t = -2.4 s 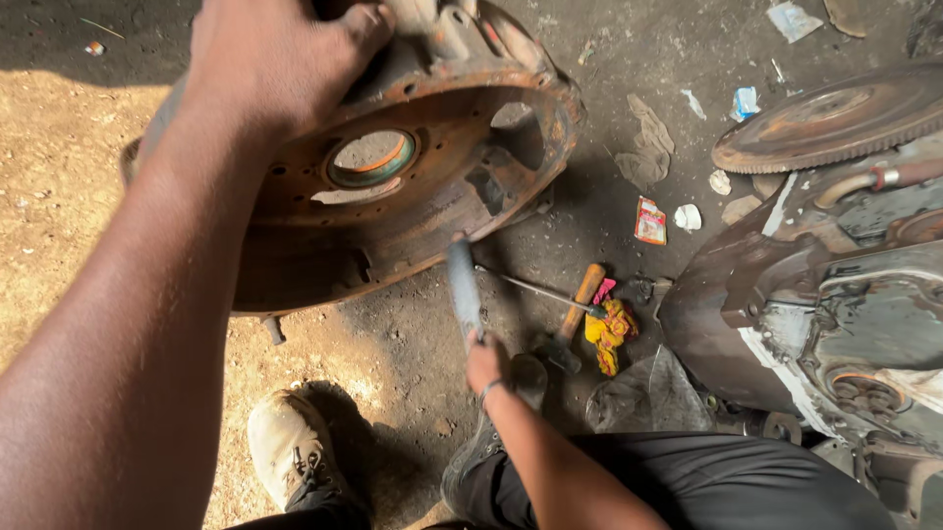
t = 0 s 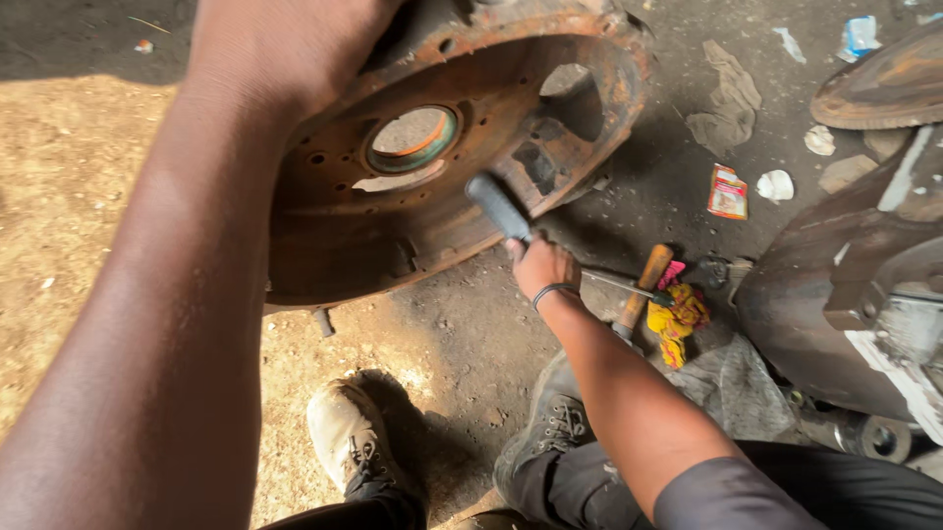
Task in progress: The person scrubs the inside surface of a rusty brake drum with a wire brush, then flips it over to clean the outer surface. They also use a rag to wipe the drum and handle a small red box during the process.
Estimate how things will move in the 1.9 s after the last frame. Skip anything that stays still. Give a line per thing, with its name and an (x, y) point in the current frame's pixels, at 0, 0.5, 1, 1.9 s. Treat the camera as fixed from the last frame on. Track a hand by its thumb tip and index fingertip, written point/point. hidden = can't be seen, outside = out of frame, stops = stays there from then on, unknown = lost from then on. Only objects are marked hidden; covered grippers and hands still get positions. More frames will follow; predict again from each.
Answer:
black-handled wire brush: (511, 225) (352, 283) (426, 257) (326, 297)
right hand: (507, 247)/(526, 253) (374, 294)/(393, 329) (392, 284)/(392, 299) (343, 289)/(331, 312)

